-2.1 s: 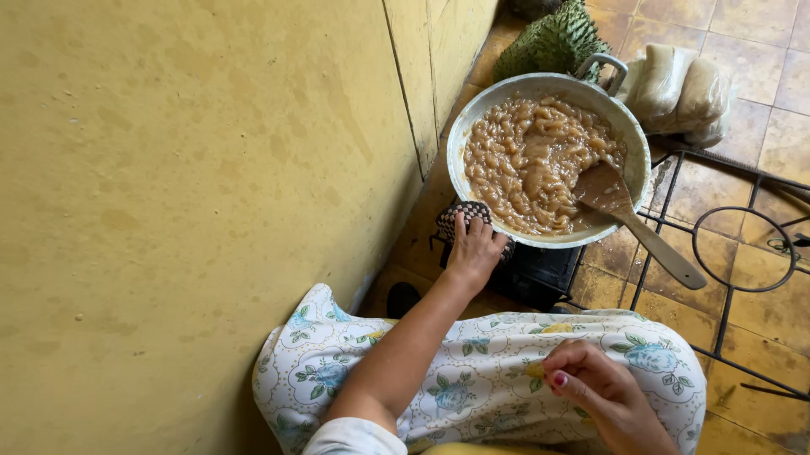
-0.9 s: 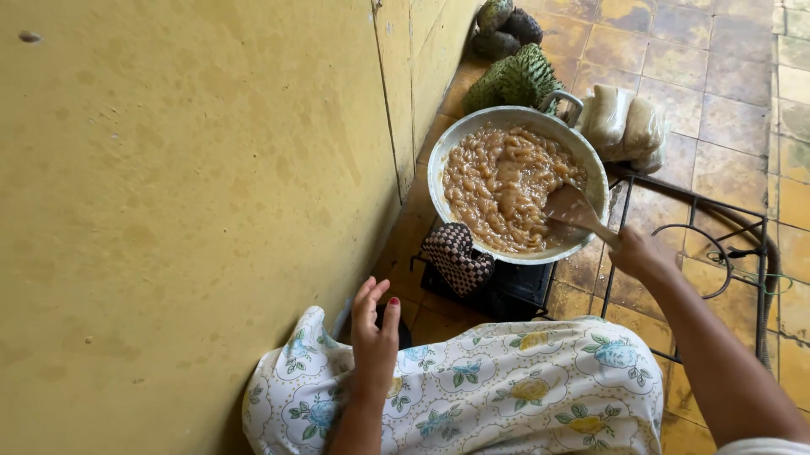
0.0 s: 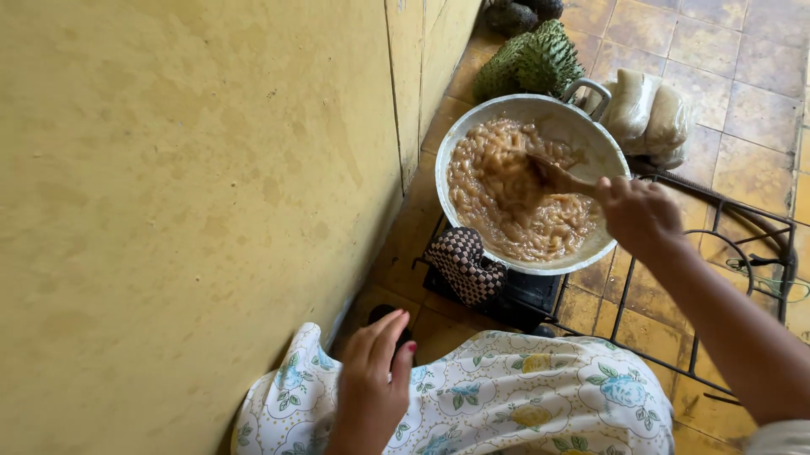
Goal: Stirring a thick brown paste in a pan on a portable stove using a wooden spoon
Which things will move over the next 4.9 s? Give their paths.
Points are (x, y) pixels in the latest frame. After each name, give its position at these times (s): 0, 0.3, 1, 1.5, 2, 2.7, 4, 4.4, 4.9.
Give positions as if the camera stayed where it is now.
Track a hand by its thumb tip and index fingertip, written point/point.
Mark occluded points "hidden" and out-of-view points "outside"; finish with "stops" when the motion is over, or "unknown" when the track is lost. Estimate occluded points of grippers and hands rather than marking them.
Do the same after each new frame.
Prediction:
wooden spoon: (580, 186) (666, 198) (578, 206) (669, 230) (551, 219) (602, 157) (532, 205) (596, 191) (568, 204)
checkered pot holder: (466, 265) (466, 265) (466, 265) (471, 263) (462, 256) (464, 258) (456, 256) (462, 257) (462, 283)
left hand: (411, 348)/(405, 316) (330, 421)/(323, 375) (506, 384)/(518, 360) (467, 286)/(460, 273) (485, 288)/(480, 267) (483, 289)/(477, 269) (478, 289)/(472, 268) (476, 288)/(477, 270) (491, 311)/(499, 296)
right hand: (609, 197)/(611, 175) (709, 211)/(719, 222) (601, 214)/(606, 199) (699, 248)/(710, 268) (559, 232)/(576, 229) (626, 197)/(629, 192) (547, 211)/(551, 207) (616, 203)/(615, 201) (579, 243)/(599, 227)

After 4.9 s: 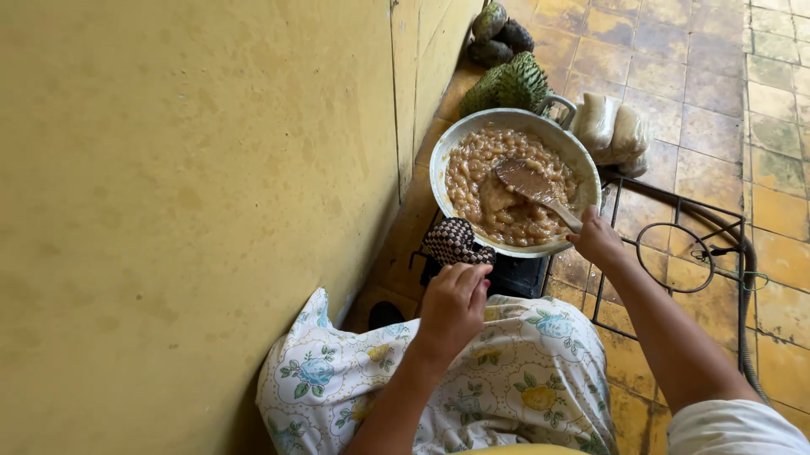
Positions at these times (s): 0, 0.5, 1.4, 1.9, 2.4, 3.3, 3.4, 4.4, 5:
wooden spoon: (552, 203) (561, 216) (561, 216) (552, 211) (578, 188) (580, 176) (617, 175) (624, 187) (532, 214)
checkered pot holder: (457, 245) (457, 245) (457, 245) (457, 245) (460, 249) (465, 229) (466, 228) (470, 231) (466, 221)
left hand: (488, 281)/(494, 267) (298, 354)/(301, 332) (356, 232)/(356, 235) (448, 284)/(444, 278) (456, 266)/(451, 270) (460, 270)/(454, 272) (459, 269)/(454, 271) (462, 273)/(451, 266) (465, 268)/(451, 261)
right hand: (564, 238)/(581, 223) (548, 277)/(532, 266) (631, 213)/(618, 219) (570, 262)/(594, 242) (596, 207)/(607, 206) (607, 188)/(612, 179) (640, 191)/(655, 186) (649, 198)/(651, 194) (537, 234)/(547, 238)

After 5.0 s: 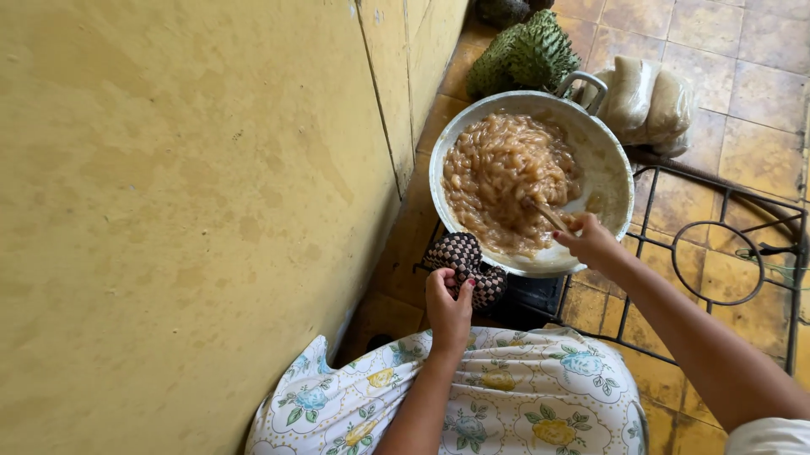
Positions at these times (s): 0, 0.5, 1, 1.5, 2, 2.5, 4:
wooden spoon: (549, 216) (608, 208) (610, 207) (637, 246) (530, 220) (595, 205) (521, 204)
checkered pot holder: (463, 265) (468, 287) (460, 301) (451, 293) (458, 284) (459, 288) (440, 281)
right hand: (554, 236)/(566, 238) (631, 215)/(618, 221) (631, 220)/(611, 206) (681, 259)/(679, 256) (540, 232)/(550, 226) (614, 218)/(604, 223) (533, 207)/(534, 206)

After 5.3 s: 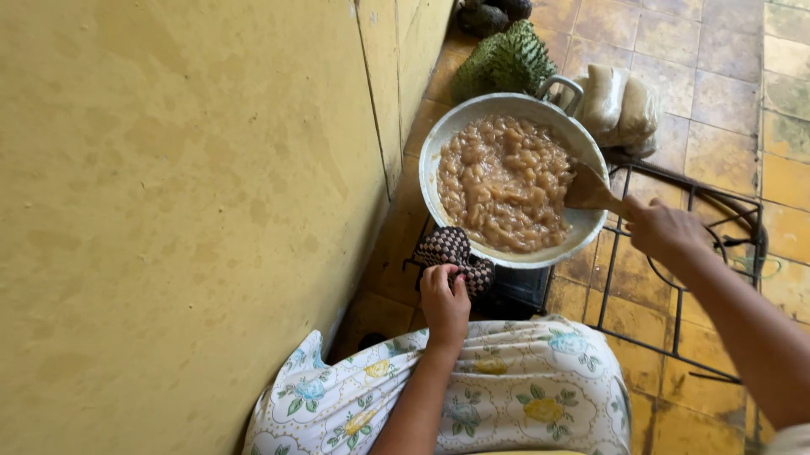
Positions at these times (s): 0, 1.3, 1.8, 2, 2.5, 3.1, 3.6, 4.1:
wooden spoon: (614, 203) (584, 180) (585, 207) (552, 191) (641, 206) (533, 210) (584, 202) (579, 214)
right hand: (627, 212)/(627, 213) (619, 186)/(595, 174) (595, 222)/(603, 218) (575, 216)/(573, 203) (663, 209)/(664, 206) (545, 229)/(552, 233) (606, 217)/(598, 219) (601, 232)/(605, 237)

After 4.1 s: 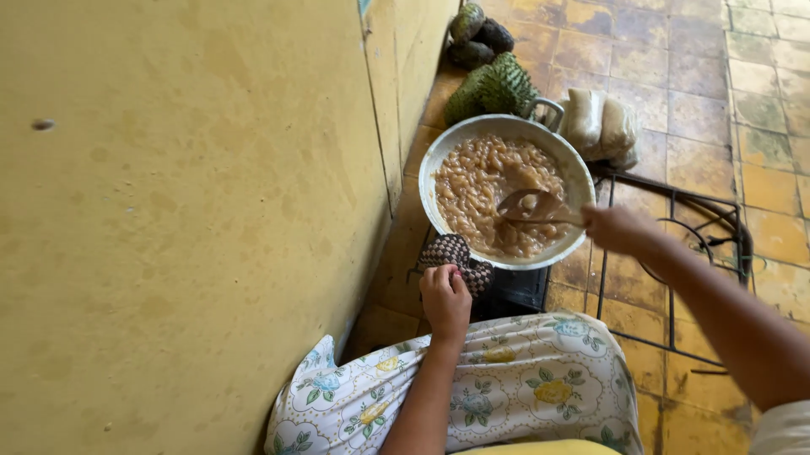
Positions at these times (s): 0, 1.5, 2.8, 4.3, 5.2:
wooden spoon: (566, 215) (600, 214) (539, 229) (622, 211) (549, 157)
right hand: (587, 229)/(592, 235) (617, 237)/(618, 223) (539, 246)/(549, 235) (644, 215)/(631, 204) (578, 159)/(574, 159)

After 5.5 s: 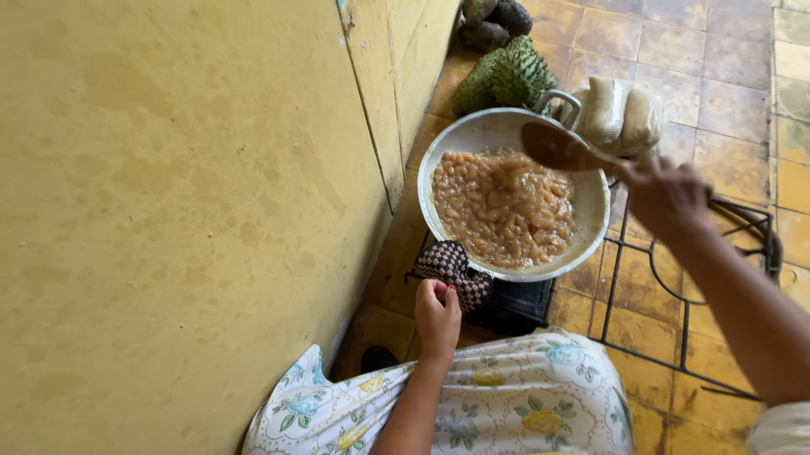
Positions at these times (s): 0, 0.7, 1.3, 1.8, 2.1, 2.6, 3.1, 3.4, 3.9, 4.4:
wooden spoon: (607, 163) (551, 252) (584, 207) (582, 263) (504, 240) (582, 254) (509, 243) (493, 207) (584, 265) (533, 243)
left hand: (452, 291)/(445, 293) (449, 293)/(443, 286) (459, 292)/(451, 270) (461, 291)/(450, 270) (468, 291)/(451, 275) (464, 292)/(442, 278) (466, 295)/(444, 281) (468, 297)/(444, 282) (464, 299)/(444, 282) (461, 302)/(441, 284)
right hand: (631, 169)/(615, 154) (580, 263)/(578, 263) (610, 214)/(599, 219) (629, 267)/(624, 270) (528, 249)/(528, 245) (636, 253)/(629, 260) (537, 256)/(528, 254) (502, 212)/(502, 210) (637, 268)/(620, 273) (578, 251)/(565, 259)

